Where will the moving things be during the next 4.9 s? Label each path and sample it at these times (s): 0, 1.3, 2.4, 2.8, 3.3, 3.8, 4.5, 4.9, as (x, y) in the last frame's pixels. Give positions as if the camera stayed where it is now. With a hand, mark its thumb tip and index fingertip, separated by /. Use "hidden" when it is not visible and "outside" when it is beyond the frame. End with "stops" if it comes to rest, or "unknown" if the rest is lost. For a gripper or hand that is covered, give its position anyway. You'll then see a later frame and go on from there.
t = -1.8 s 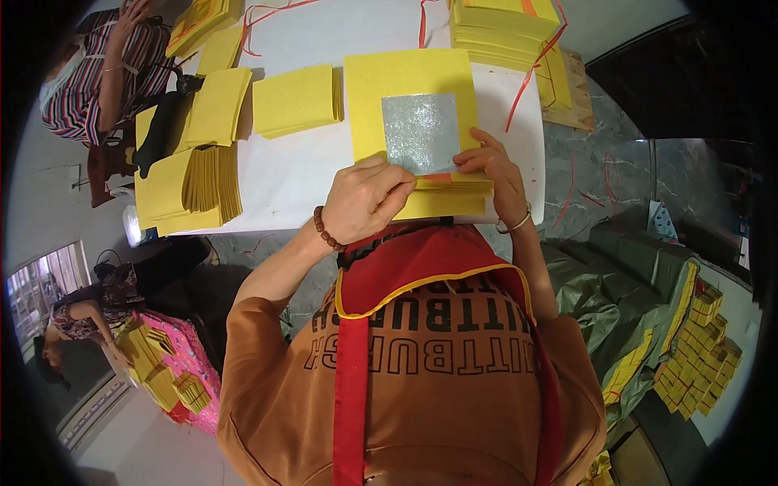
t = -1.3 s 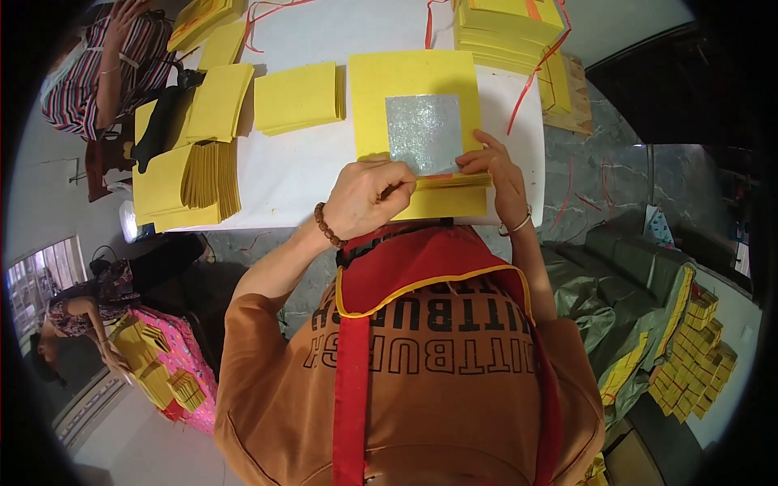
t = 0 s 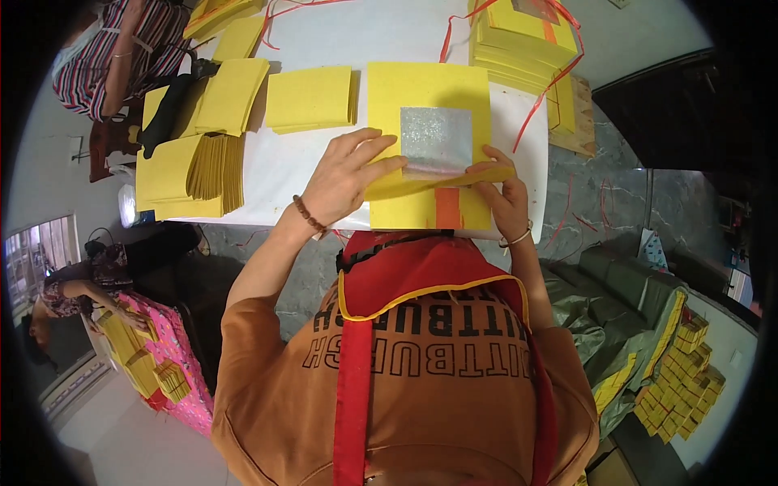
yellow joss paper sheets with silver foil: (433, 136) (429, 144) (420, 99) (314, 95) (319, 102) (315, 98) stops
left hand: (379, 186)/(405, 157) (422, 189)/(437, 139) (366, 124)/(393, 94) (296, 111)/(316, 88) (311, 131)/(326, 102) (313, 134)/(329, 93) (411, 193)/(417, 185) (415, 213)/(438, 200)
right hand: (475, 187)/(474, 172) (470, 158)/(480, 137) (534, 166)/(526, 150) (520, 162)/(514, 151) (511, 161)/(507, 150) (499, 168)/(494, 158) (492, 164)/(488, 153) (493, 163)/(488, 154)

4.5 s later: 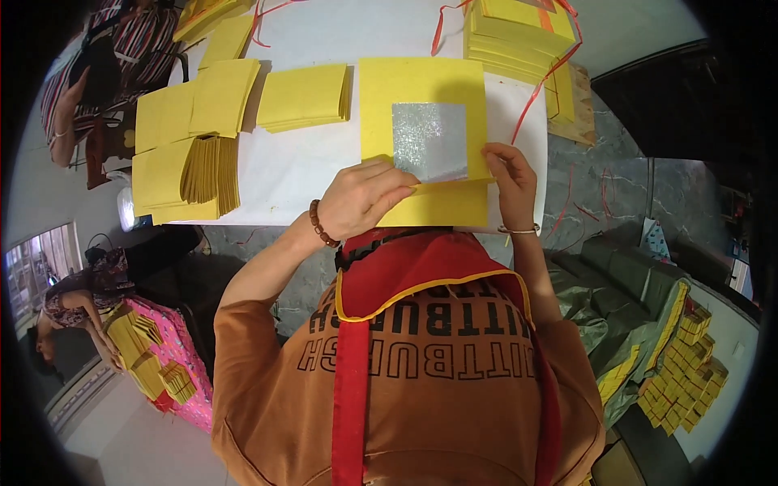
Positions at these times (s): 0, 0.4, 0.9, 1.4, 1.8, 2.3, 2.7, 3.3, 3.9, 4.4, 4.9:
yellow joss paper sheets with silver foil: (425, 136) (425, 138) (427, 136) (425, 138) (425, 136) (427, 136) (427, 139) (428, 173) (451, 161) (462, 124) (464, 138)
left hand: (406, 191)/(413, 182) (411, 210)/(434, 197) (413, 232)/(428, 197) (408, 202)/(408, 198) (402, 193)/(402, 191) (398, 204)/(398, 157) (381, 178)/(389, 141) (381, 210)/(390, 189) (427, 211)/(436, 189) (403, 129)/(336, 27) (388, 129)/(380, 88)
right hand: (490, 158)/(486, 147) (491, 157)/(486, 147) (491, 157)/(486, 147) (493, 157)/(487, 146) (481, 187)/(483, 157) (471, 179)/(478, 159) (466, 174)/(474, 147) (458, 218)/(454, 202) (541, 195)/(518, 170) (528, 183)/(535, 152) (508, 189)/(512, 163)

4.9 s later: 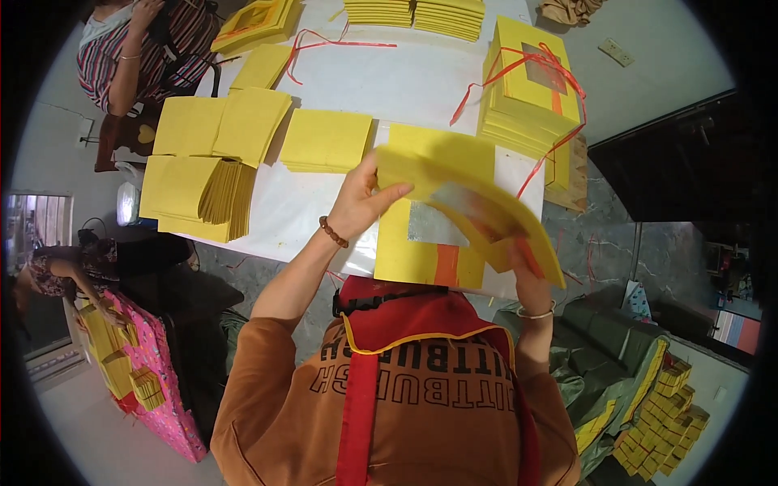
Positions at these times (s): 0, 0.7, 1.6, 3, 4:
yellow joss paper sheets with silver foil: (472, 209) (465, 200) (455, 198) (450, 192) (450, 195)
left hand: (409, 193)/(406, 154) (407, 239)/(439, 226) (410, 193)/(401, 191) (446, 267)/(469, 218) (446, 244)/(460, 197)
right hand: (503, 256)/(510, 233) (482, 274)/(483, 242) (484, 223)/(494, 196) (479, 220)/(494, 196) (482, 233)/(484, 218)

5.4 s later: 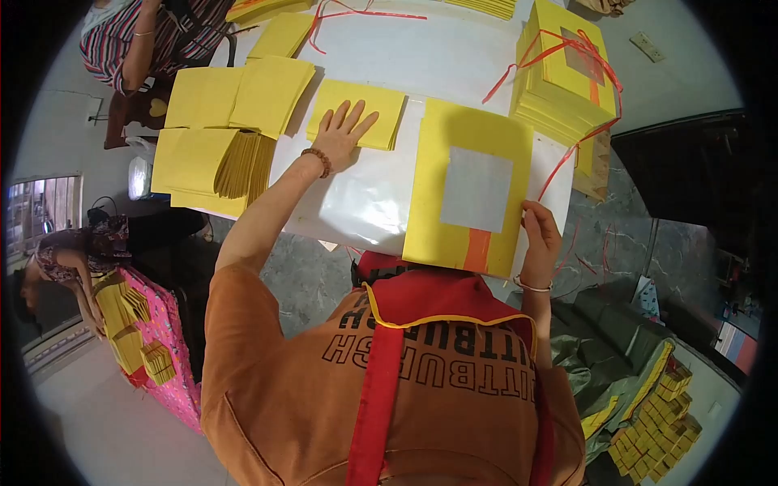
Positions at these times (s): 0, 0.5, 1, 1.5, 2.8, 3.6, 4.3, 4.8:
yellow joss paper sheets with silver foil: (472, 187) (472, 187) (472, 187) (469, 185) (470, 185) (473, 209) (471, 188) (468, 185)
left hand: (352, 143)/(377, 114) (356, 142)/(375, 105) (420, 240)/(454, 226) (449, 258)/(452, 246) (445, 241)/(442, 241) (410, 226)/(440, 215) (427, 192)/(425, 181) (429, 179)/(423, 180)
right hand: (528, 213)/(524, 204) (518, 217)/(519, 203) (502, 220)/(508, 205) (510, 215)/(508, 208) (528, 213)/(511, 210) (498, 246)/(502, 234) (504, 217)/(516, 194) (501, 206)/(510, 189)

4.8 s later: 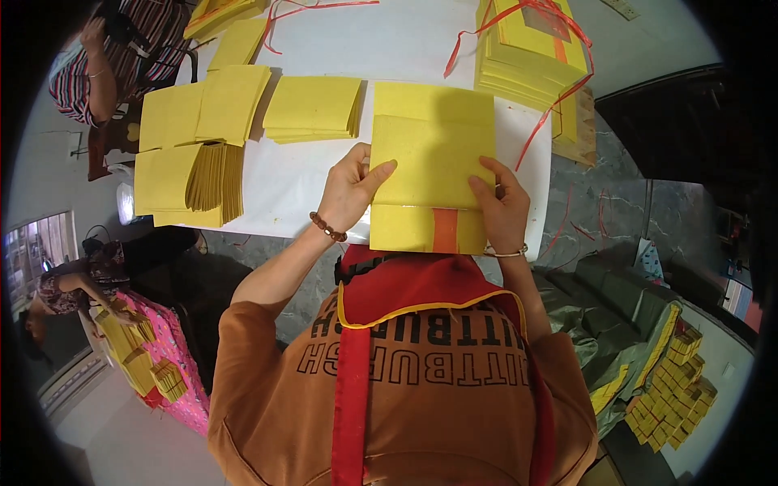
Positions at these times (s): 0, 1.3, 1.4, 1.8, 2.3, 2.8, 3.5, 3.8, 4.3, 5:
yellow joss paper sheets with silver foil: (433, 163) (432, 166) (432, 164) (330, 87) (316, 102) stops
left hand: (390, 162)/(386, 165) (432, 207)/(449, 165) (424, 193)/(449, 158) (297, 110)/(320, 74) (303, 125)/(318, 95) (309, 140)/(323, 101) (409, 253)/(426, 224) (414, 231)/(412, 224) (406, 224)/(406, 222) (396, 240)/(407, 210)
right hand: (472, 180)/(481, 162) (477, 218)/(477, 194) (501, 203)/(497, 185) (513, 202)/(507, 193) (502, 202)/(497, 194) (499, 198)/(499, 188) (483, 194)/(485, 182) (485, 192)/(484, 181) (486, 189)/(484, 179) (473, 208)/(476, 194)

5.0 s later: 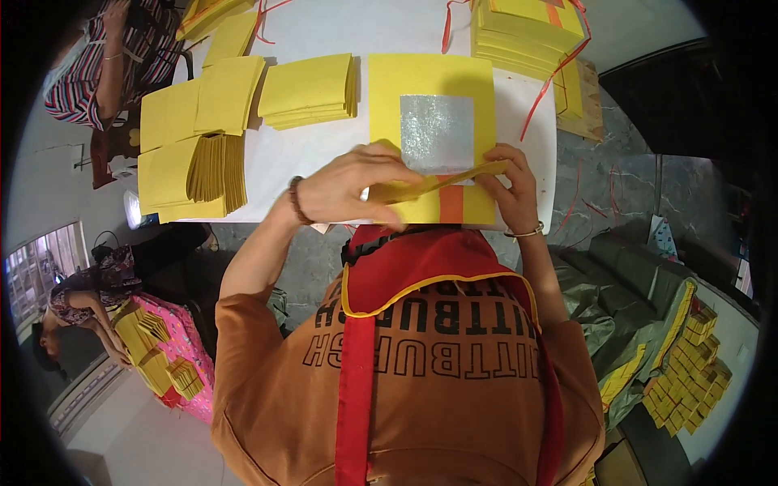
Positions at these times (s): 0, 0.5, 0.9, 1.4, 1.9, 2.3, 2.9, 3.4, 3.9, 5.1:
yellow joss paper sheets with silver foil: (435, 131) (434, 171) (434, 137) (431, 134) (430, 136) (429, 136) (428, 136) (306, 81) (315, 89) (302, 85)
left hand: (399, 213)/(409, 183) (381, 200)/(399, 185) (389, 150)/(387, 137) (388, 146)/(362, 95) (438, 216)/(456, 158) (436, 207)/(448, 157) (426, 165)/(446, 128) (300, 103)/(317, 71) (306, 125)/(325, 88) (422, 210)/(417, 199)
right hand: (479, 179)/(481, 164) (477, 205)/(476, 193) (478, 160)/(485, 138) (474, 158)/(482, 135) (473, 157)/(481, 135) (449, 221)/(451, 185) (518, 164)/(517, 143) (509, 170)/(505, 156) (502, 169)/(498, 160) (492, 164)/(489, 152)

